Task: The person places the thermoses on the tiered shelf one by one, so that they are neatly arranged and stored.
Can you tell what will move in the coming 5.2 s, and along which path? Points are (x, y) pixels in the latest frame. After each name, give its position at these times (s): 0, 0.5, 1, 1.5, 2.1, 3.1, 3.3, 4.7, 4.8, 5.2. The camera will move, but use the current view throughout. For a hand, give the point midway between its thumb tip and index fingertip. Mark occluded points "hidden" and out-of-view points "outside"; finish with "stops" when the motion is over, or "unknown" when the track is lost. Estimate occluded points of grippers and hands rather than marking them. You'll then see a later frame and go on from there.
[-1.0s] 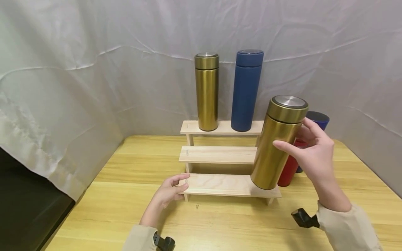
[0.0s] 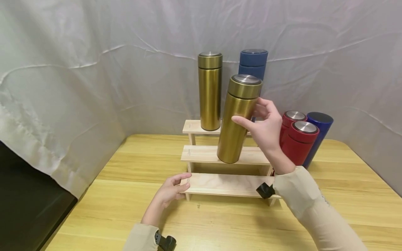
gold thermos: (237, 119) (220, 120) (213, 121) stops
right hand: (246, 109) (225, 109) (217, 111) (213, 111) (222, 112) (244, 129) (249, 132) (314, 136) (317, 135) (313, 136)

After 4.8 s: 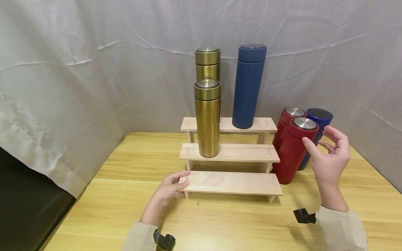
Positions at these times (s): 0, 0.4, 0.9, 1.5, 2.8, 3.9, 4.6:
matte red thermos: (294, 149) (294, 149) (294, 149) (294, 149) (303, 144) (314, 122) (283, 116)
right hand: (317, 131) (312, 133) (303, 142) (301, 145) (307, 137) (319, 112) (290, 108)

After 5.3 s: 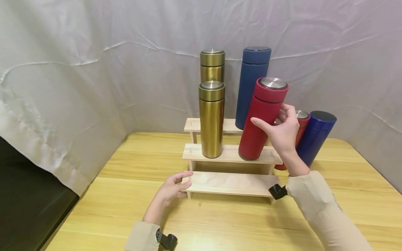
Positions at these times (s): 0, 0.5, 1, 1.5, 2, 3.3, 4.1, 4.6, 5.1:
right hand: (268, 113) (262, 114) (261, 112) (261, 112) (270, 117) (298, 139) (322, 138) (328, 129) (324, 124)

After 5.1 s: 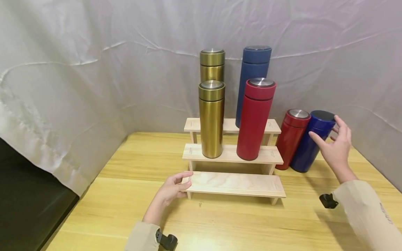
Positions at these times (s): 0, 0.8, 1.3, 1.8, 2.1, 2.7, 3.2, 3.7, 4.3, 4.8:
glossy dark blue thermos: (312, 141) (315, 142) (319, 142) (323, 145) (324, 146) (318, 149) (307, 151) (288, 151) (265, 151) (243, 151)
right hand: (325, 124) (325, 128) (330, 129) (336, 130) (339, 130) (337, 134) (326, 135) (306, 137) (281, 136) (255, 136)

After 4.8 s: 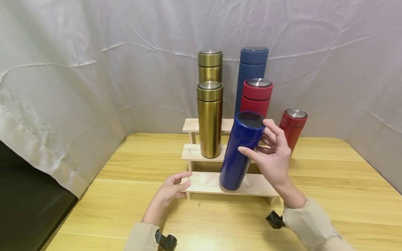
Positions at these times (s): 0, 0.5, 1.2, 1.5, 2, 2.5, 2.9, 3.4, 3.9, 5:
glossy dark blue thermos: (241, 151) (221, 151) (210, 153) (208, 153) stops
right hand: (253, 135) (231, 137) (216, 140) (213, 139) (211, 138) (213, 140) (219, 140) (225, 144) (238, 147) (291, 127)

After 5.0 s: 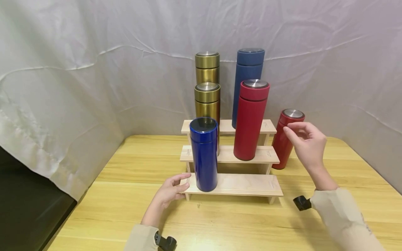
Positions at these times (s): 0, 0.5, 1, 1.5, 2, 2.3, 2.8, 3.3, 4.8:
glossy red thermos: (285, 139) (285, 139) (285, 138) (285, 138) (285, 138) (287, 138) (294, 139) (301, 139) (275, 151)
right hand: (288, 127) (295, 119) (292, 116) (292, 117) (294, 120) (296, 120) (304, 119) (315, 118) (292, 127)

